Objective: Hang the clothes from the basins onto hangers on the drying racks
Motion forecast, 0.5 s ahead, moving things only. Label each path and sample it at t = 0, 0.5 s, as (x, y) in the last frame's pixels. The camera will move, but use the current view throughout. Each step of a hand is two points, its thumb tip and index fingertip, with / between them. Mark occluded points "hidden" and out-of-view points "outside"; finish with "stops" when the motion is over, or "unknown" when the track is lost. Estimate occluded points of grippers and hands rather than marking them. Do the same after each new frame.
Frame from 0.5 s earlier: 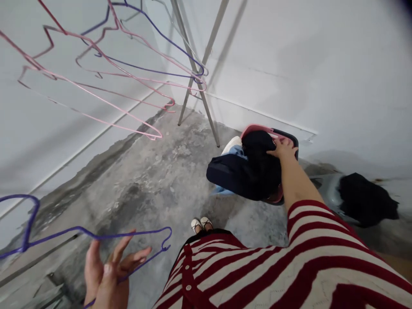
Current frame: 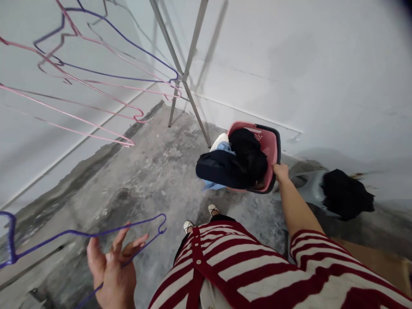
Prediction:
purple hanger: (29, 259) (81, 257)
left hand: (117, 250)/(95, 237) (154, 244)/(131, 231)
right hand: (271, 163)/(272, 164) (272, 153)/(283, 145)

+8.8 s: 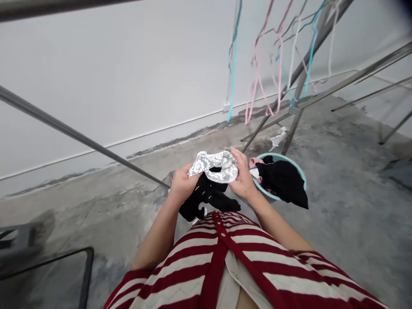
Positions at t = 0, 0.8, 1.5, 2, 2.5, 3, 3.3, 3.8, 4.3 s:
black top with white lace collar: (209, 185) (167, 196) (194, 180) (215, 186) (199, 187) (191, 189) (190, 188) (185, 205) (176, 204)
turquoise hanger: (233, 69) (233, 69) (233, 69) (233, 69) (233, 69) (233, 69) (233, 69) (233, 69) (226, 54)
left hand: (202, 170)/(202, 165) (174, 171)/(173, 179) (181, 192)/(181, 181) (207, 183)/(207, 169) (170, 170)/(171, 154) (151, 180)/(155, 166) (152, 178)/(157, 171) (170, 192)/(179, 186) (156, 191)/(163, 183)
right hand: (226, 173)/(227, 153) (203, 171)/(202, 160) (200, 153)/(201, 157) (217, 170)/(219, 175) (227, 175)/(225, 166) (231, 174)/(219, 166) (226, 173)/(218, 169) (225, 104)/(233, 78) (227, 77)/(227, 76)

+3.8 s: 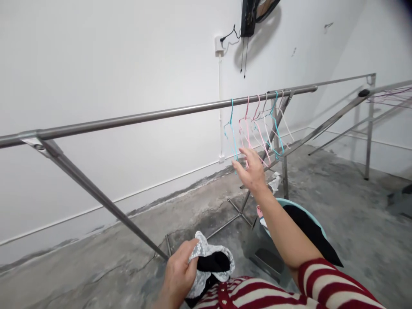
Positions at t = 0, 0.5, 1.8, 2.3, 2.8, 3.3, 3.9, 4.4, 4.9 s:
black top with white lace collar: (209, 268) (199, 268) (190, 226) (211, 230) (209, 237) (200, 244) (201, 240) (222, 244) (219, 253)
turquoise hanger: (231, 136) (227, 132) (225, 230) (237, 226) (231, 217) (224, 220) (199, 222) (211, 223) (203, 233)
left hand: (191, 251)/(200, 243) (176, 251)/(183, 240) (207, 220)/(207, 218) (209, 216)/(209, 207) (208, 211)/(207, 207) (199, 216)/(197, 214) (179, 227)/(178, 226) (196, 231)/(196, 231) (193, 235)/(192, 231)
right hand: (235, 163)/(238, 147) (234, 147)/(231, 145) (220, 220)/(217, 219) (231, 214)/(227, 214) (246, 206)/(242, 205) (219, 222)/(216, 215) (231, 210)/(231, 212) (248, 212)/(249, 214) (252, 202)/(253, 208)

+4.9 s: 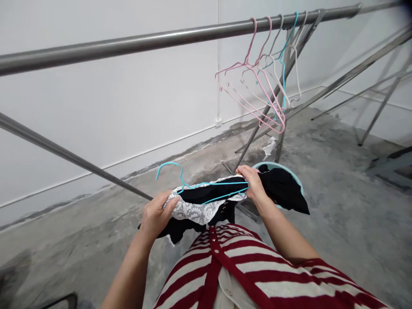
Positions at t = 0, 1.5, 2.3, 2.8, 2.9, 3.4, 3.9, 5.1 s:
black top with white lace collar: (200, 210) (190, 203) (186, 205) (182, 205) (188, 204) (197, 187) (191, 192) (205, 192)
turquoise hanger: (188, 194) (174, 185) (162, 181) (167, 180) (176, 180) (160, 175) (179, 175) (212, 160)
left hand: (174, 197)/(175, 194) (154, 189)/(156, 184) (145, 190)/(146, 186) (150, 186)/(148, 179) (159, 185)/(158, 178) (147, 183)/(146, 178) (164, 182)/(168, 177) (148, 185)/(152, 178)
right hand: (238, 167)/(238, 172) (227, 167)/(226, 168) (219, 171)/(219, 172) (220, 169)/(220, 171) (216, 170)/(216, 172) (240, 160)/(239, 156) (229, 168)/(223, 163) (237, 164)/(235, 163)

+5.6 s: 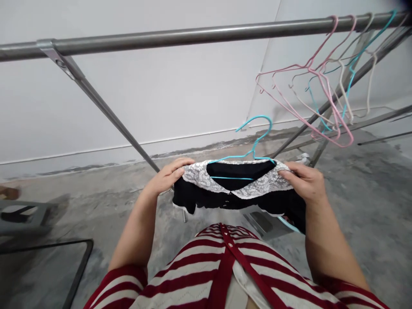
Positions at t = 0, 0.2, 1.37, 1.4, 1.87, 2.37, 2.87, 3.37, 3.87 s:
black top with white lace collar: (232, 189) (230, 193) (185, 164) (183, 164) (172, 147) (164, 151) stops
turquoise hanger: (247, 163) (250, 162) (167, 98) (167, 98) (160, 96) (152, 98) hidden hidden hidden
plain black garment: (296, 215) (296, 215) (296, 215) (296, 215) (296, 215) (296, 215) (296, 215) (296, 215) (367, 187)
left hand: (187, 171)/(194, 169) (184, 175)/(188, 178) (159, 203)/(161, 199) (158, 204)/(160, 200) (149, 210)/(153, 207) (181, 221)/(184, 222) (213, 213)/(214, 214) (239, 213)/(238, 213) (246, 210)/(242, 210)
right hand: (279, 174)/(277, 172) (279, 172)/(278, 170) (153, 123)/(161, 123) (150, 121)/(159, 122) (137, 119)/(148, 124) (201, 189)/(201, 186) (257, 211)/(258, 208) (298, 220)/(310, 209) (327, 216)/(326, 214)

